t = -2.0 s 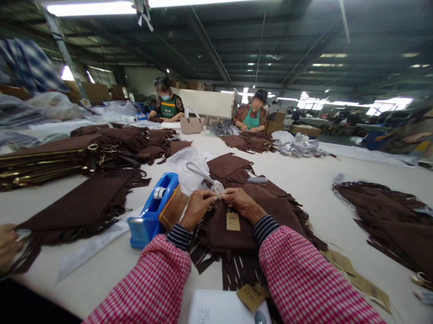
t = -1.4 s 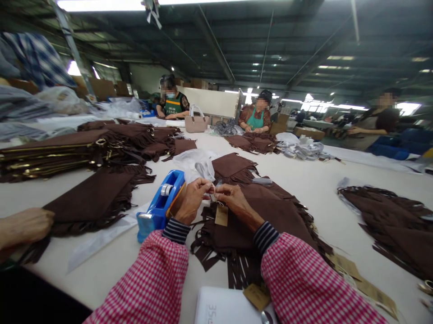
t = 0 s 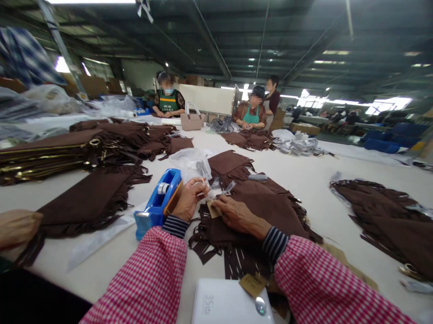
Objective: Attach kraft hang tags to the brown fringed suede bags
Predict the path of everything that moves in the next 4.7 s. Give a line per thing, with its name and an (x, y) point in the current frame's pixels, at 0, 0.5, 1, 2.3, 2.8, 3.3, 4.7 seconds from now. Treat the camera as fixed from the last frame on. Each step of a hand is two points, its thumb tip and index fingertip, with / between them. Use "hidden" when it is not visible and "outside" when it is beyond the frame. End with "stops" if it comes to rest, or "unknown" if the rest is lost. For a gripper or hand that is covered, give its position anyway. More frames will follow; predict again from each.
kraft hang tag with string: (214, 209) (214, 192) (211, 191) hidden hidden hidden hidden
left hand: (207, 184)/(204, 181) (206, 189)/(207, 180) (210, 194)/(216, 178) (224, 207)/(225, 205) (246, 196)/(244, 193) unknown
right hand: (225, 216)/(214, 210) (218, 190)/(220, 197) (215, 190)/(218, 196) (294, 223)/(301, 234) unknown

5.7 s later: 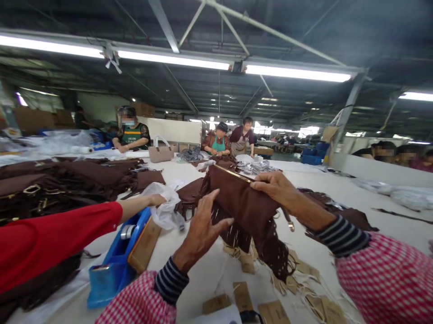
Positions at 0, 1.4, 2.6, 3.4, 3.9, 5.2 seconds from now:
brown fringed suede bag: (242, 207) (225, 213) (285, 261) (215, 208) (245, 255) (236, 260)
left hand: (227, 217)/(219, 193) (216, 186)/(216, 186) (210, 189)/(217, 199) unknown
right hand: (251, 186)/(259, 191) (260, 204)/(252, 187) (239, 183)/(242, 177) (247, 189)/(247, 192) (294, 323)/(277, 301) (218, 219)/(220, 224)

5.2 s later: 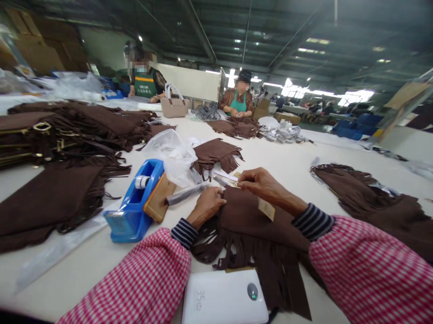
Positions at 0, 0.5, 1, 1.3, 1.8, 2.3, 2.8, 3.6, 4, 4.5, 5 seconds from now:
kraft hang tag with string: (267, 209) (230, 211) (230, 202) (229, 202) (231, 204) (231, 212) (229, 213) stops
left hand: (225, 202)/(225, 200) (225, 202)/(225, 196) (214, 190)/(218, 192) (217, 191)/(220, 187) (220, 188)/(223, 187) (219, 191)/(221, 192) (214, 191)/(218, 194) (210, 191)/(213, 195) (209, 192)/(212, 195) (213, 187)/(215, 190) (213, 186)/(216, 189)
right hand: (241, 184)/(242, 190) (220, 185)/(220, 185) (236, 186)/(238, 189) (238, 192)/(239, 194) (238, 193)/(242, 195) (233, 191)/(237, 195) (229, 190)/(231, 196) (226, 196)/(223, 197) (227, 198)/(227, 197) (224, 196)/(224, 196) (228, 194)/(228, 199)

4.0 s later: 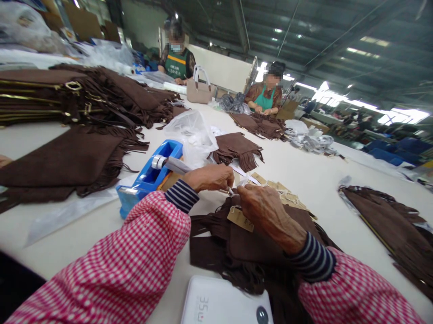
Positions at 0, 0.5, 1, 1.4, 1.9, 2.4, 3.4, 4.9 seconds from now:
left hand: (225, 188)/(227, 192) (230, 183)/(231, 187) (231, 183)/(232, 187) (231, 183)/(231, 186) (233, 182)/(232, 187) (234, 184)/(233, 188) (237, 180)/(233, 186) (232, 175)/(230, 183)
right hand: (244, 200)/(242, 198) (241, 197)/(239, 196) (245, 196)/(244, 201) (240, 192)/(237, 196) (241, 195)/(241, 202) (235, 193)/(236, 193) (237, 193)/(239, 195) (240, 191)/(239, 197)

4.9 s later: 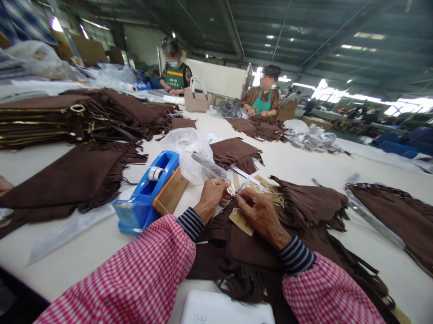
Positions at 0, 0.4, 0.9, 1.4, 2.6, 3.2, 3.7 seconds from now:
kraft hang tag with string: (242, 221) (242, 222) (239, 221) (238, 222) (235, 212) (232, 209) (235, 194)
left hand: (230, 181)/(229, 190) (233, 180)/(228, 190) (233, 184)/(227, 190) (226, 200)/(227, 192) (235, 188)/(232, 194) (227, 177)/(227, 179) (230, 188)/(232, 180)
right hand: (239, 197)/(238, 203) (237, 199)/(236, 204) (233, 198)/(235, 201) (232, 200)/(233, 204) (238, 184)/(239, 193) (235, 218)/(232, 206) (238, 188)/(237, 194)

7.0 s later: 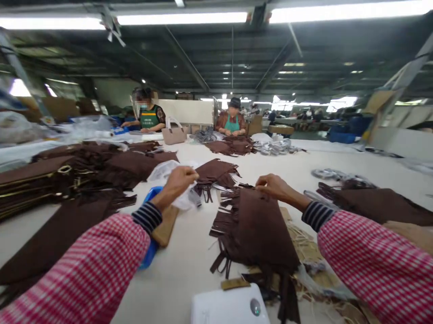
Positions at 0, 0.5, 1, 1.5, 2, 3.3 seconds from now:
brown fringed suede bag: (260, 227) (251, 223) (236, 181) (244, 152) (242, 202) (258, 225)
left hand: (197, 177)/(195, 178) (243, 221)/(241, 215) (258, 213)/(243, 184) (214, 153)/(205, 144) (226, 191)/(219, 187) (214, 194)/(220, 193)
right hand: (257, 189)/(259, 192) (275, 209)/(285, 212) (248, 168)/(254, 168) (329, 146)/(348, 123) (285, 198)/(286, 201) (313, 237)/(315, 243)

